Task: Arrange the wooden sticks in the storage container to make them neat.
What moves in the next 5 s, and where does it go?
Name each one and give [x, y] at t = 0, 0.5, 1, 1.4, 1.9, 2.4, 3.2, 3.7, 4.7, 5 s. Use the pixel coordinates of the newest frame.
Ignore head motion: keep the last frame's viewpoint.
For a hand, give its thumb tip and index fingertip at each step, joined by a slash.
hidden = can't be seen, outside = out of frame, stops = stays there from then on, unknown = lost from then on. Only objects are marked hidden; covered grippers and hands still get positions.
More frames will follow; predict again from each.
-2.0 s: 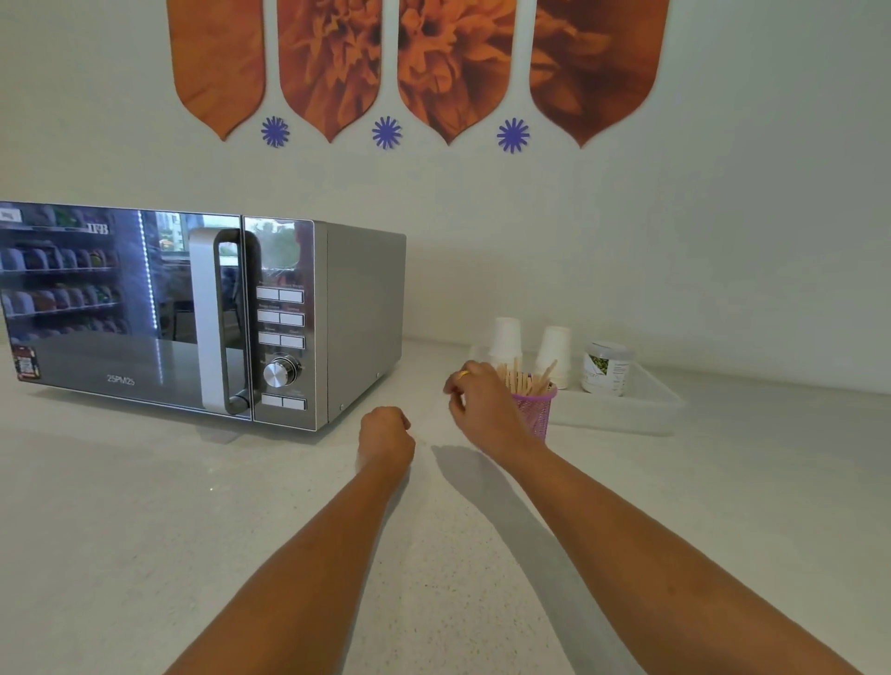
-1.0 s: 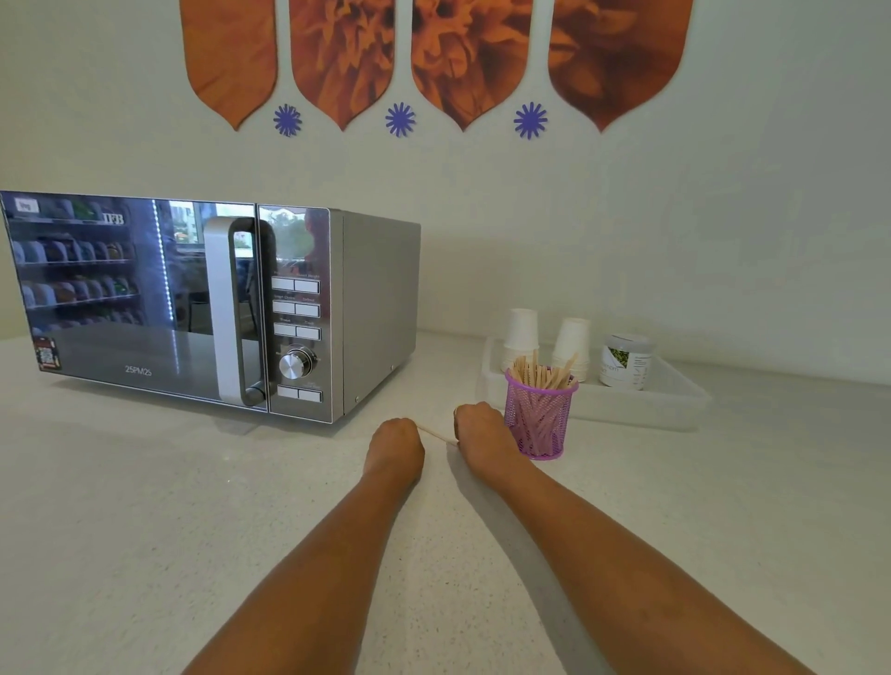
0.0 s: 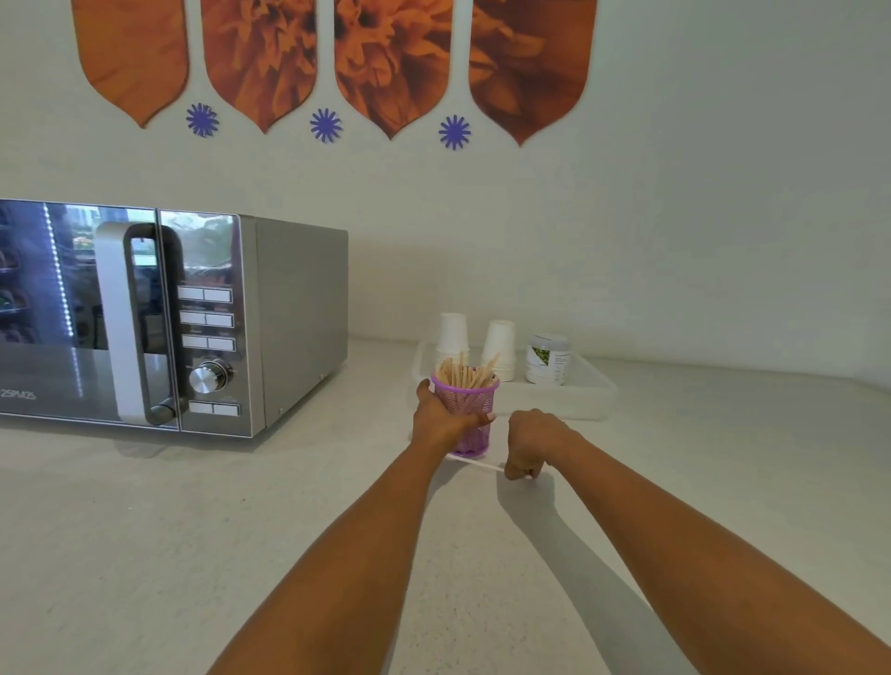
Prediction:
purple mesh container: [464, 416] [428, 409] [406, 420] [444, 427] [474, 426] [515, 476] [540, 508] [545, 511] [536, 501] [538, 500]
single wooden stick: [477, 463] [497, 458] [505, 361] [474, 371] hidden hidden hidden hidden hidden hidden
bunch of wooden sticks: [464, 383] [426, 377] [403, 385] [443, 389] [471, 387] [511, 430] [543, 456] [545, 458] [536, 449] [534, 458]
left hand: [493, 414]/[434, 380] [453, 401]/[404, 381] [430, 412]/[379, 384] [465, 420]/[417, 384] [499, 413]/[444, 380] [531, 453]/[484, 415] [559, 497]/[505, 435] [540, 493]/[496, 417] [539, 485]/[498, 416] [544, 486]/[500, 417]
right hand: [513, 475]/[520, 463] [543, 453]/[545, 456] [556, 350]/[536, 350] [517, 346]/[497, 340] [501, 358]/[526, 351] [532, 381]/[503, 390] [505, 450]/[555, 389] [498, 470]/[528, 417] [501, 453]/[530, 407] [479, 413]/[509, 416]

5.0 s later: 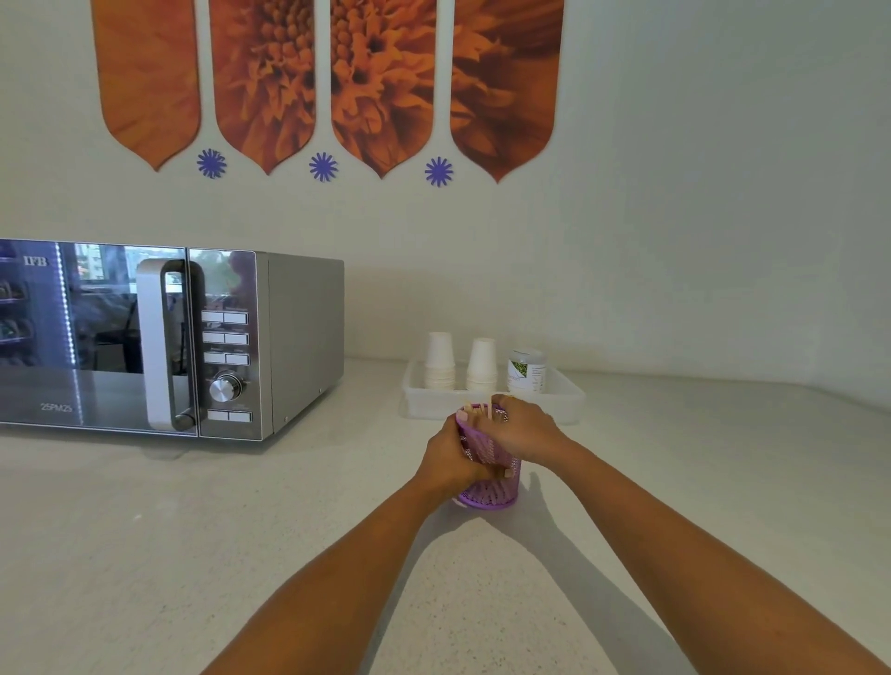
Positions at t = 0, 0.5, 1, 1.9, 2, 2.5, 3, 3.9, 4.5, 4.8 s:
purple mesh container: [489, 462] [491, 462] [491, 461] [491, 453] [492, 452] [491, 450] [480, 450] [485, 448] [496, 444] [495, 444]
bunch of wooden sticks: [486, 431] [486, 424] [485, 422] [492, 417] [495, 424] [501, 431] [488, 433] [488, 417] [503, 444] [501, 444]
left hand: [510, 471]/[475, 416] [513, 466]/[475, 412] [511, 465]/[476, 411] [511, 464]/[485, 402] [512, 465]/[486, 401] [505, 463]/[480, 404] [494, 461]/[469, 406] [497, 464]/[476, 403] [502, 468]/[497, 396] [499, 470]/[498, 396]
right hand: [453, 409]/[481, 415] [481, 402]/[487, 398] [487, 394]/[484, 388] [477, 397]/[489, 389] [489, 405]/[496, 391] [482, 384]/[479, 385] [467, 419]/[470, 420] [481, 401]/[473, 381] [509, 434]/[510, 434] [505, 442]/[498, 430]

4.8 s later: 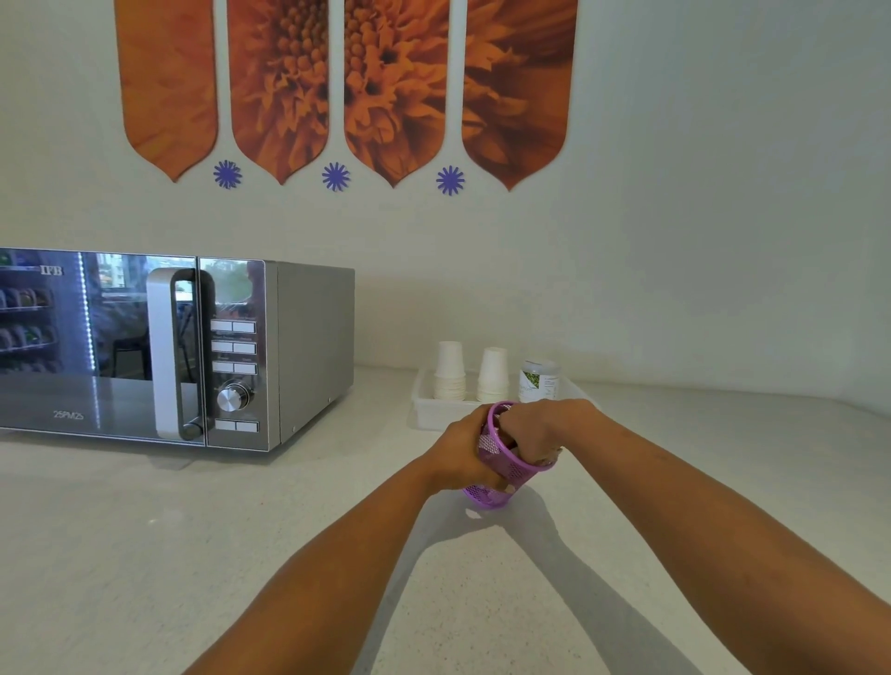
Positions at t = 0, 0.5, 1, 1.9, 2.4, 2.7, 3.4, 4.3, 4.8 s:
purple mesh container: [505, 459] [505, 460] [503, 459] [485, 469] [490, 460] [494, 464] stops
bunch of wooden sticks: [512, 459] [524, 453] [511, 446] [489, 461] [492, 431] [496, 431] [493, 436] [490, 434] [497, 431]
left hand: [510, 486]/[509, 409] [511, 488]/[505, 410] [511, 490]/[506, 414] [501, 483]/[475, 429] [487, 472]/[462, 434] [497, 483]/[471, 436] [503, 478]/[474, 437] [506, 478]/[478, 438] [509, 483]/[479, 442]
right hand: [516, 457]/[509, 444] [496, 440]/[504, 440] [510, 480]/[494, 469] [492, 433]/[496, 379] [476, 476]/[501, 442] [475, 427]/[507, 415] [483, 381]/[472, 431] [483, 406]/[484, 399] [490, 423]/[522, 415]

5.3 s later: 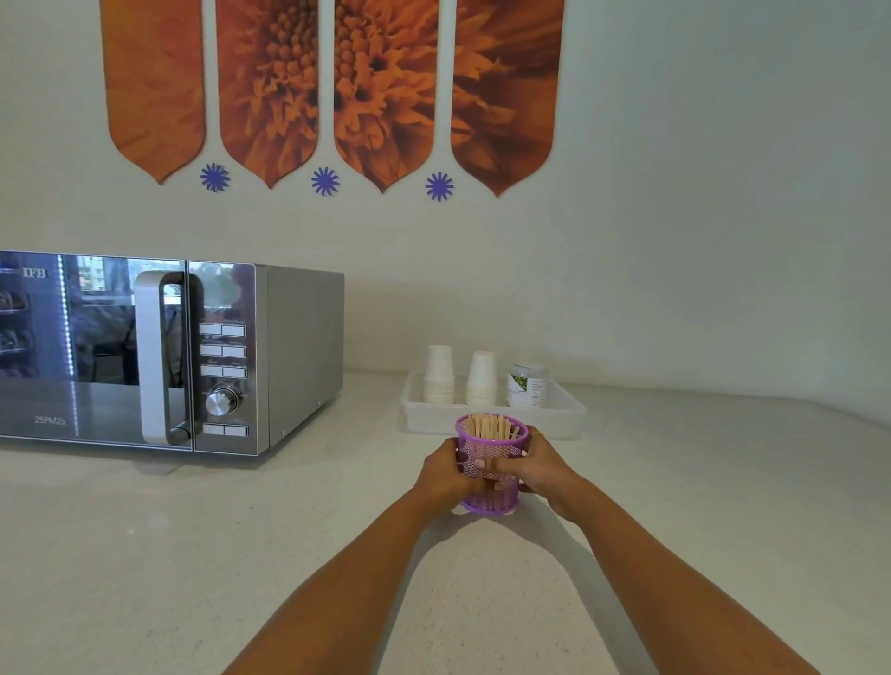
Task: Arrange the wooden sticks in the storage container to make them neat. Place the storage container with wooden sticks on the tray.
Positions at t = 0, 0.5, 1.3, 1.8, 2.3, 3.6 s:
purple mesh container: [490, 466] [492, 466] [490, 454] [472, 382] [453, 366] [436, 396]
bunch of wooden sticks: [490, 434] [493, 434] [491, 423] [474, 360] [455, 348] [437, 378]
left hand: [500, 484]/[475, 442] [499, 481]/[472, 439] [476, 499]/[448, 449] [424, 464]/[394, 437] [410, 441]/[386, 426] [410, 437]/[389, 421]
right hand: [474, 466]/[498, 429] [475, 468]/[501, 430] [466, 455]/[503, 425] [450, 383]/[480, 362] [433, 369]/[467, 352] [420, 404]/[434, 385]

